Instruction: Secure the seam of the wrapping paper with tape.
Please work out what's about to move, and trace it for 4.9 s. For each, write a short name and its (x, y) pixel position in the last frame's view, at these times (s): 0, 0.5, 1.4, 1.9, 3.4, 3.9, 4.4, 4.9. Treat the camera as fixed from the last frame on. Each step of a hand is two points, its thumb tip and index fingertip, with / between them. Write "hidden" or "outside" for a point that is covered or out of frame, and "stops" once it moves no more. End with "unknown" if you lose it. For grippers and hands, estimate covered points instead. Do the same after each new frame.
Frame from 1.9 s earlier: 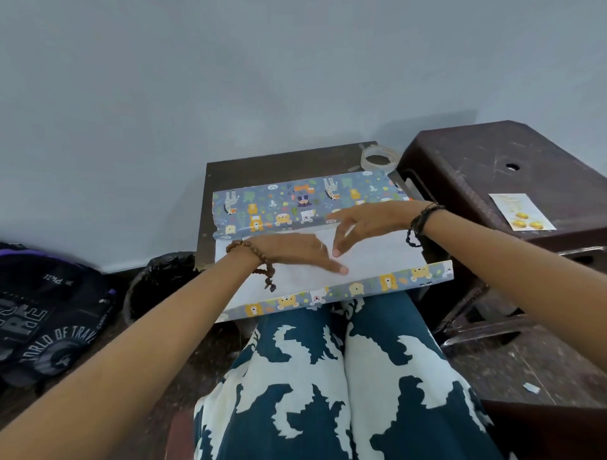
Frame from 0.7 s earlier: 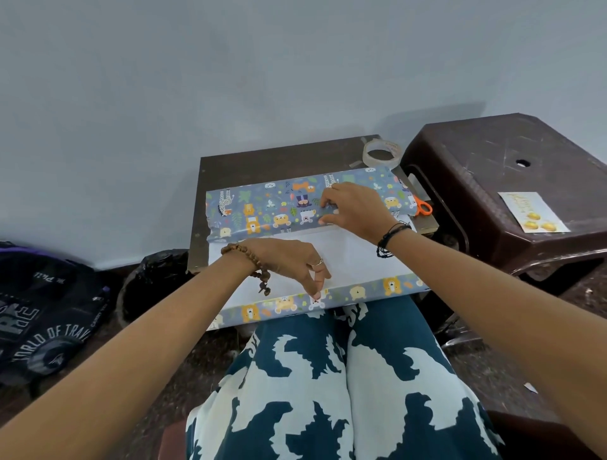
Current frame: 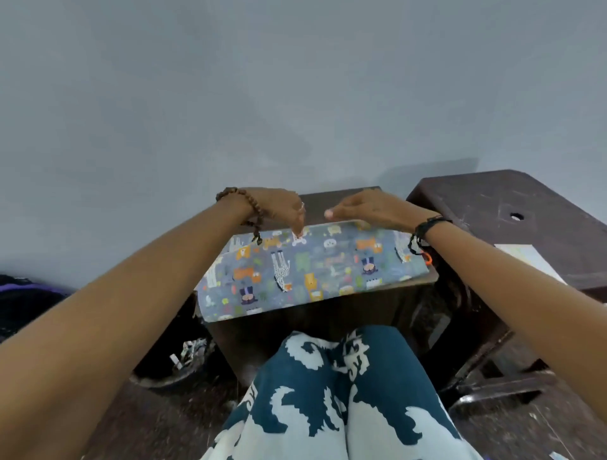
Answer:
gift box in blue animal-print wrapping paper: (313, 267) (321, 239) (318, 248) (323, 244) (318, 248) (314, 244) (296, 238) (297, 245)
left hand: (304, 231)/(297, 230) (291, 176)/(290, 176) (294, 239)/(288, 244) (295, 228)/(297, 236) (302, 224)/(322, 231) (311, 222)/(305, 226) (294, 207)/(286, 219) (286, 217)/(299, 220)
right hand: (323, 213)/(332, 219) (338, 227)/(341, 217) (330, 233)/(329, 237) (329, 191)/(332, 201) (321, 219)/(306, 232) (321, 228)/(336, 226) (293, 256)/(292, 256) (286, 267)/(282, 269)

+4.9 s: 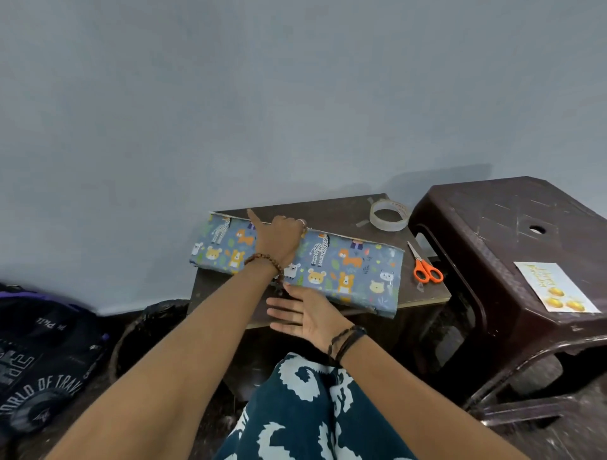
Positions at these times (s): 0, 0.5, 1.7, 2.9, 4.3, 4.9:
gift box in blue animal-print wrapping paper: (296, 261) (299, 269) (299, 269) (296, 269) (297, 270) (296, 278)
left hand: (284, 230)/(298, 233) (284, 245)/(291, 243) (285, 241)/(292, 243) (282, 255)/(269, 232) (347, 281)/(335, 253) (340, 286)/(332, 252)
right hand: (282, 287)/(278, 289) (312, 247)/(312, 267) (303, 243)/(302, 220) (293, 244)/(295, 229) (327, 223)/(319, 222) (322, 233)/(317, 232)

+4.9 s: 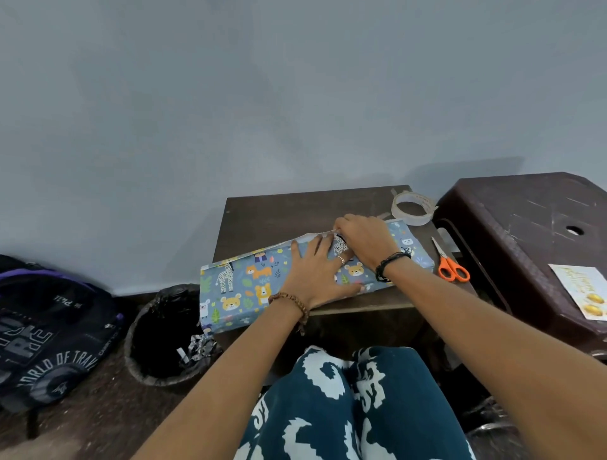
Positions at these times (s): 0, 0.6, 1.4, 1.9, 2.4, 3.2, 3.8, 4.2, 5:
roll of clear tape: (414, 208) (414, 208) (414, 208) (414, 208) (414, 208) (414, 208) (417, 207) (385, 208) (391, 209)
left hand: (363, 282)/(353, 246) (368, 283)/(348, 238) (328, 254)/(323, 246) (330, 258)/(324, 235) (331, 262)/(325, 235) (325, 259)/(323, 237) (325, 255)/(323, 234) (322, 257)/(322, 234) (326, 260)/(325, 237)
right hand: (343, 226)/(338, 224) (347, 225)/(339, 225) (349, 239)/(349, 257) (349, 240)/(351, 255) (360, 245)/(393, 231) (332, 245)/(363, 227) (390, 213)/(397, 210) (393, 218)/(395, 216) (377, 209)/(371, 200)

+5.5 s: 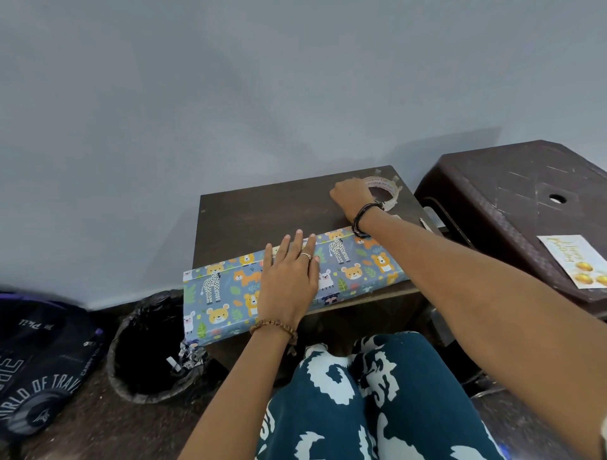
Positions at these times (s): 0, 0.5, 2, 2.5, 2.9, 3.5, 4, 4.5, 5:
gift box in blue animal-print wrapping paper: (300, 280) (307, 278) (311, 275) (310, 275) (311, 275) (311, 275) (311, 275) (308, 276) (303, 257)
small strip of clear tape: hidden (338, 201) (308, 244) (307, 245) (308, 246) (309, 245) hidden hidden hidden
left hand: (315, 253)/(311, 228) (309, 243)/(301, 224) (308, 260)/(295, 238) (303, 261)/(301, 242) (305, 260)/(307, 253) (306, 262)/(307, 258) (304, 264)/(310, 255) (352, 275)/(327, 225) (332, 291)/(355, 216)
right hand: (350, 193)/(339, 190) (342, 199)/(339, 196) (313, 238)/(324, 250) (313, 242)/(316, 252) (309, 240)/(310, 249) (313, 238)/(310, 229) (327, 225)/(329, 214) (372, 252)/(359, 233) (402, 240)/(396, 223)

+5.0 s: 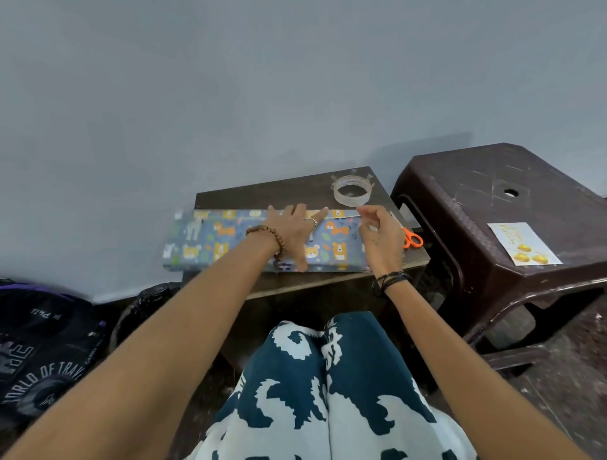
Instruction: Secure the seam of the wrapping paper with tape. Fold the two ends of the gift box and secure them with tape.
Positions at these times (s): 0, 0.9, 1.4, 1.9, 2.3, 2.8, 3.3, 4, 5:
gift box in blue animal-print wrapping paper: (280, 240) (295, 214) (287, 221) (284, 223) (286, 222) (282, 219) (285, 222) (286, 221) (284, 216)
left hand: (305, 269)/(326, 205) (272, 216)/(322, 213) (286, 246)/(284, 224) (281, 283)/(271, 249) (277, 280)/(271, 250) (279, 275)/(254, 253) (277, 290)/(272, 259) (282, 285)/(276, 276) (293, 271)/(285, 259)
right hand: (364, 224)/(359, 210) (316, 234)/(317, 242) (313, 232)/(312, 237) (333, 268)/(318, 248) (317, 275)/(320, 245) (319, 259)/(321, 245) (342, 276)/(333, 253) (331, 267)/(338, 248) (322, 260)/(322, 243)

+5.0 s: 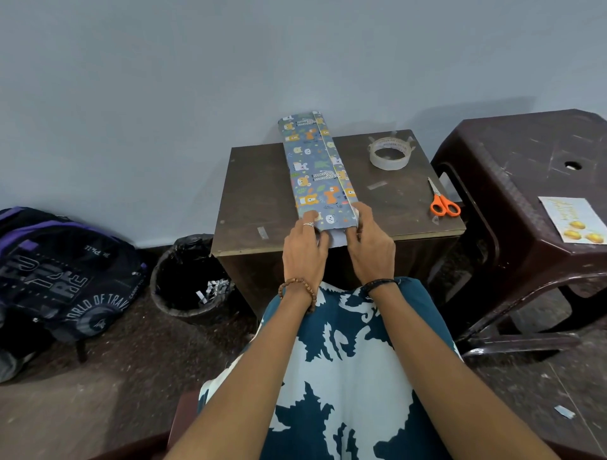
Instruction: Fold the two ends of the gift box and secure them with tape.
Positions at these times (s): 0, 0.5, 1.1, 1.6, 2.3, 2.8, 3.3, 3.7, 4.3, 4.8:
left hand: (322, 228)/(315, 216) (318, 229)/(314, 222) (298, 229)/(303, 215) (304, 218)/(297, 204) (303, 215)/(301, 205) (301, 224)/(316, 220) (312, 216)/(314, 216) (301, 216)/(306, 213) (314, 232)/(319, 219) (312, 211)/(312, 210)
right hand: (352, 220)/(353, 204) (353, 223)/(347, 215) (372, 236)/(369, 198) (361, 222)/(362, 196) (345, 205)/(355, 193) (357, 214)/(350, 212) (336, 215)/(349, 193) (336, 209)/(347, 199) (344, 209)/(345, 193) (353, 228)/(342, 191)

